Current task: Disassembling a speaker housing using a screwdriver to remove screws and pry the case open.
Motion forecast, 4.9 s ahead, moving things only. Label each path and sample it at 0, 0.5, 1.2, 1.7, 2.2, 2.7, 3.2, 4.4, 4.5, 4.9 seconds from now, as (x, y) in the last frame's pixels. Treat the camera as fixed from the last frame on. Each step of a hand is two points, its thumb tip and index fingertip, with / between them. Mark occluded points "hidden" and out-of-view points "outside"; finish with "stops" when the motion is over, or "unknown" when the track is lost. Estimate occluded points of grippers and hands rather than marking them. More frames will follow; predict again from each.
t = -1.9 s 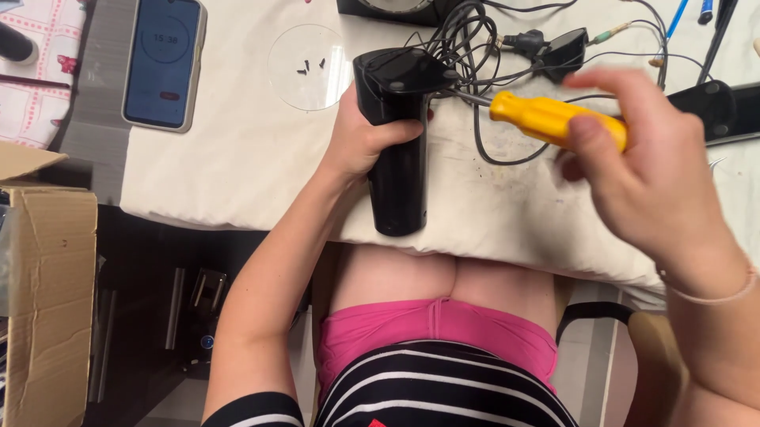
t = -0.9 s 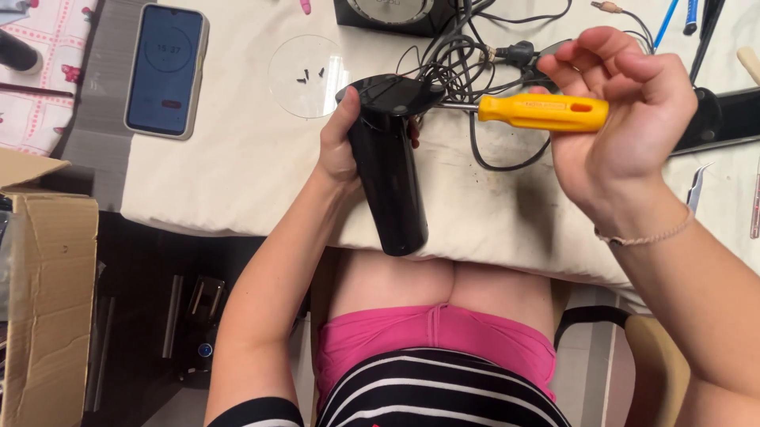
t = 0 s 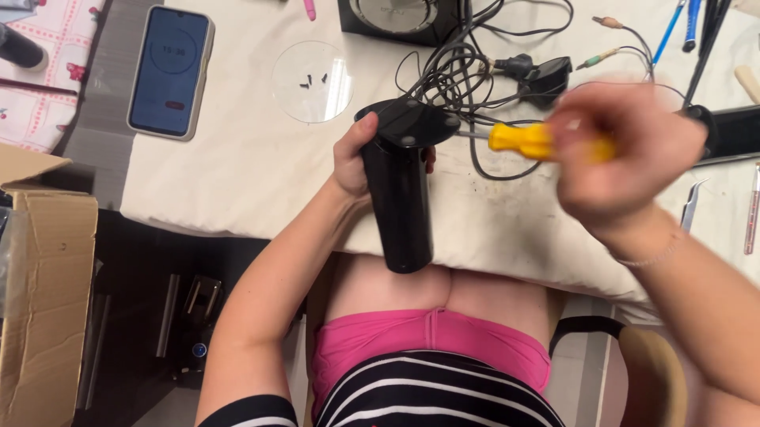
yellow-handled screwdriver: (528, 140) (496, 108) (493, 94) (493, 102) (654, 156) (611, 176) (590, 176) stops
black speaker rear housing with base: (399, 184) (393, 184) (394, 186) (393, 185) (421, 139) (435, 116) (416, 149) (427, 139) (426, 138) (437, 130)
black speaker front panel with driver: hidden hidden hidden hidden (333, 186) (361, 176) (396, 164) (396, 168) (397, 167) (403, 179)
left hand: (374, 116)/(426, 119) (348, 100)/(413, 117) (359, 96)/(422, 118) (345, 90)/(423, 114) (459, 159)/(407, 116) (478, 139)/(416, 68) (346, 64)/(401, 74) (380, 68)/(392, 66) (374, 72)/(391, 64) (384, 84)/(405, 62)
right hand: (576, 115)/(563, 108) (539, 67)/(558, 100) (534, 98)/(528, 53) (512, 65)/(525, 32) (673, 160)/(720, 117) (624, 195)/(649, 204) (421, 216)/(438, 147) (441, 208)/(451, 161) (443, 210)/(452, 162) (450, 197)/(449, 143)

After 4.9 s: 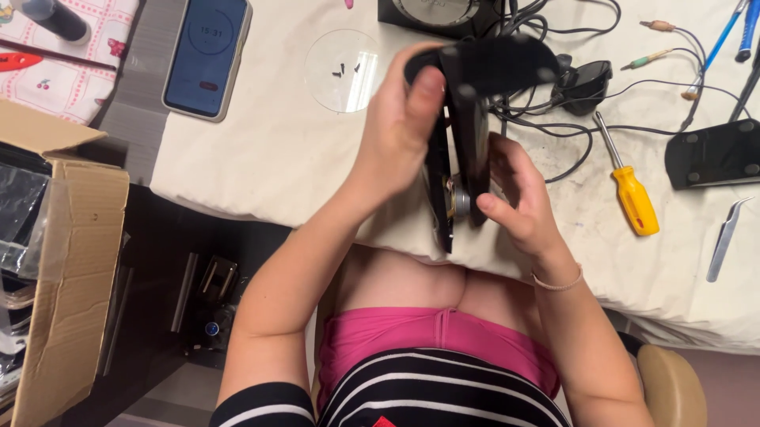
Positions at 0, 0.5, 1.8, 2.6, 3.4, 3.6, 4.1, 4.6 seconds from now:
black speaker rear housing with base: (475, 125) (499, 126) (498, 125) (514, 121) (511, 138) (508, 140) (498, 144) (528, 176)
black speaker front panel with driver: (439, 172) (426, 185) (418, 191) (411, 119) (442, 144) stops
left hand: (432, 73)/(449, 52) (438, 58)/(433, 110) (409, 48)/(416, 107) (356, 34)/(364, 89) (405, 63)/(400, 43) (468, 92)/(461, 77) (470, 97)/(469, 86) (485, 195)/(518, 100)
right hand: (481, 195)/(482, 140) (456, 181)/(487, 121) (490, 170)/(506, 144) (558, 79)/(492, 82) (557, 99)/(497, 97) (547, 109)/(496, 99) (531, 109)/(497, 99) (520, 135)/(516, 151)

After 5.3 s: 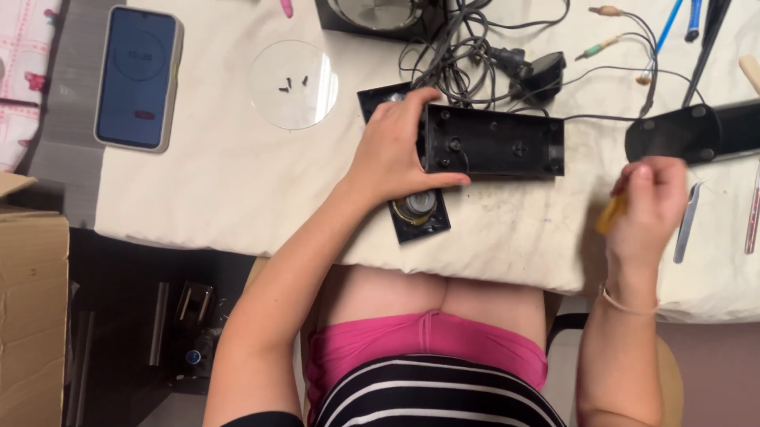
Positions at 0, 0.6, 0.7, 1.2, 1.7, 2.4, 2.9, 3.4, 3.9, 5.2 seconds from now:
yellow-handled screwdriver: (615, 210) (515, 108) (521, 100) (549, 76) (569, 155) (582, 206) stops
black speaker rear housing with base: (493, 144) (476, 134) (475, 134) (477, 139) (498, 108) (458, 81) (469, 82) (473, 76) (486, 72) (449, 48)
black speaker front panel with driver: (406, 166) (406, 166) (406, 166) (406, 166) (406, 166) (406, 166) (436, 156) (442, 148) (442, 150) (448, 151)
left hand: (471, 183)/(438, 96) (471, 177)/(436, 100) (471, 177)/(436, 100) (472, 174)/(438, 101) (436, 139)/(417, 74) (450, 122)/(394, 41) (441, 105)/(390, 55) (452, 112)/(393, 46) (464, 126)/(408, 41) (455, 129)/(371, 57)
right hand: (642, 166)/(638, 175) (563, 60)/(524, 116) (547, 48)/(518, 122) (569, 20)/(537, 98) (595, 215)/(585, 216) (450, 192)/(449, 179) (455, 189)/(458, 180) (477, 177)/(486, 165) (411, 175)/(412, 187) (492, 158)/(489, 129)

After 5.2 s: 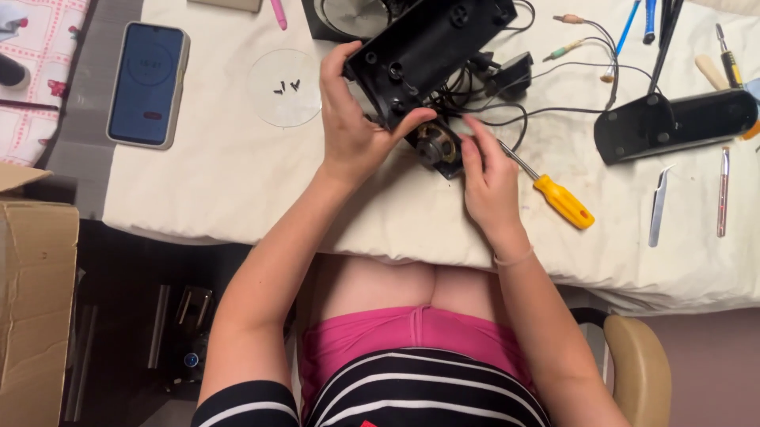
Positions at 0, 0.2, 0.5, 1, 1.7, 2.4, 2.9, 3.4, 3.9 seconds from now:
black speaker rear housing with base: (427, 50) (403, 50) (423, 92) (411, 114) (431, 135) (450, 141) (425, 124) (425, 106) (425, 106)
black speaker front panel with driver: (425, 133) (437, 137) (491, 153) (533, 163) (519, 134) (528, 107) (548, 163) (484, 224) (430, 223)
left hand: (430, 111)/(353, 47) (428, 105)/(345, 62) (440, 165)/(371, 116) (424, 174)/(381, 136) (449, 206)/(406, 130) (434, 211)/(452, 179) (401, 193)/(401, 121) (357, 144)/(337, 86) (343, 152)/(407, 174)
right hand: (467, 142)/(465, 118) (491, 143)/(476, 139) (567, 135)/(537, 142) (615, 99)/(587, 124) (564, 193)/(551, 166) (586, 188)/(580, 153) (659, 168)/(626, 166) (546, 170)/(528, 180) (487, 163)/(471, 166)

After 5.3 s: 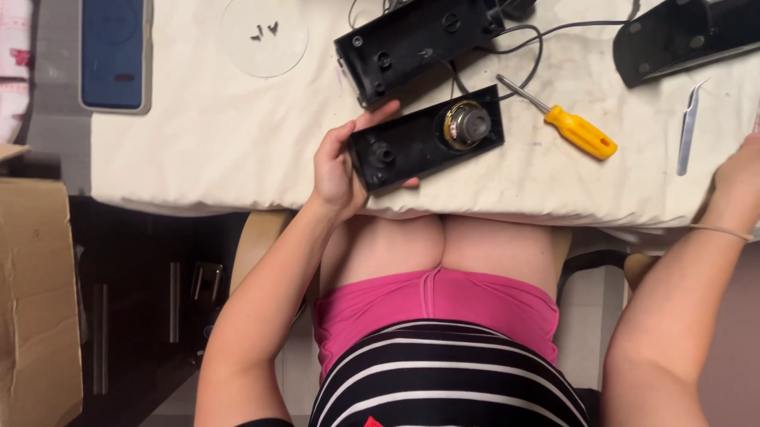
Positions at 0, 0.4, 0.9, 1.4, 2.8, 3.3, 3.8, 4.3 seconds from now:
thin pink-handled brush: hidden (551, 163) (429, 154) (418, 179) (429, 203) (453, 189) (441, 191) (429, 202)
left hand: (350, 121)/(397, 103) (358, 121)/(401, 106) (351, 115)/(398, 109) (370, 125)/(405, 109) (379, 131)/(409, 110) stops
right hand: (750, 127)/(743, 143) (592, 170)/(607, 162) (436, 163)/(427, 150) (404, 171)/(393, 165) (418, 194)/(405, 193) (442, 181)/(430, 185) (433, 186)/(419, 186) (418, 195)/(407, 194)

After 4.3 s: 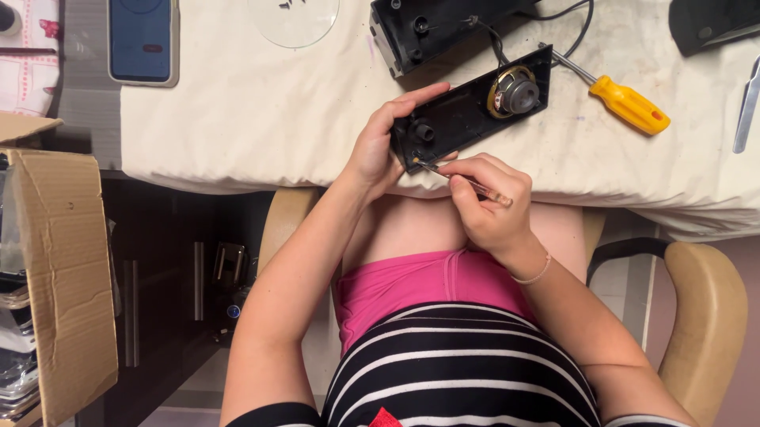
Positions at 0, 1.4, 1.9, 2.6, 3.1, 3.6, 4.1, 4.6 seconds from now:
thin pink-handled brush: (463, 181) (461, 150) (455, 155) (479, 133) (452, 163) (469, 162) (469, 166) (481, 169)
left hand: (412, 105)/(445, 84) (407, 100)/(439, 87) (410, 101)/(443, 87) (413, 102)/(445, 89) (411, 103)/(441, 90) (417, 108)/(441, 98) (421, 113)/(446, 102) (413, 106)/(440, 99)
right hand: (454, 173)/(441, 171) (456, 142)/(440, 145) (444, 145)/(432, 152) (474, 122)/(457, 130) (458, 163)/(441, 158) (465, 162)/(455, 156) (458, 159)/(446, 151) (498, 157)/(476, 155)

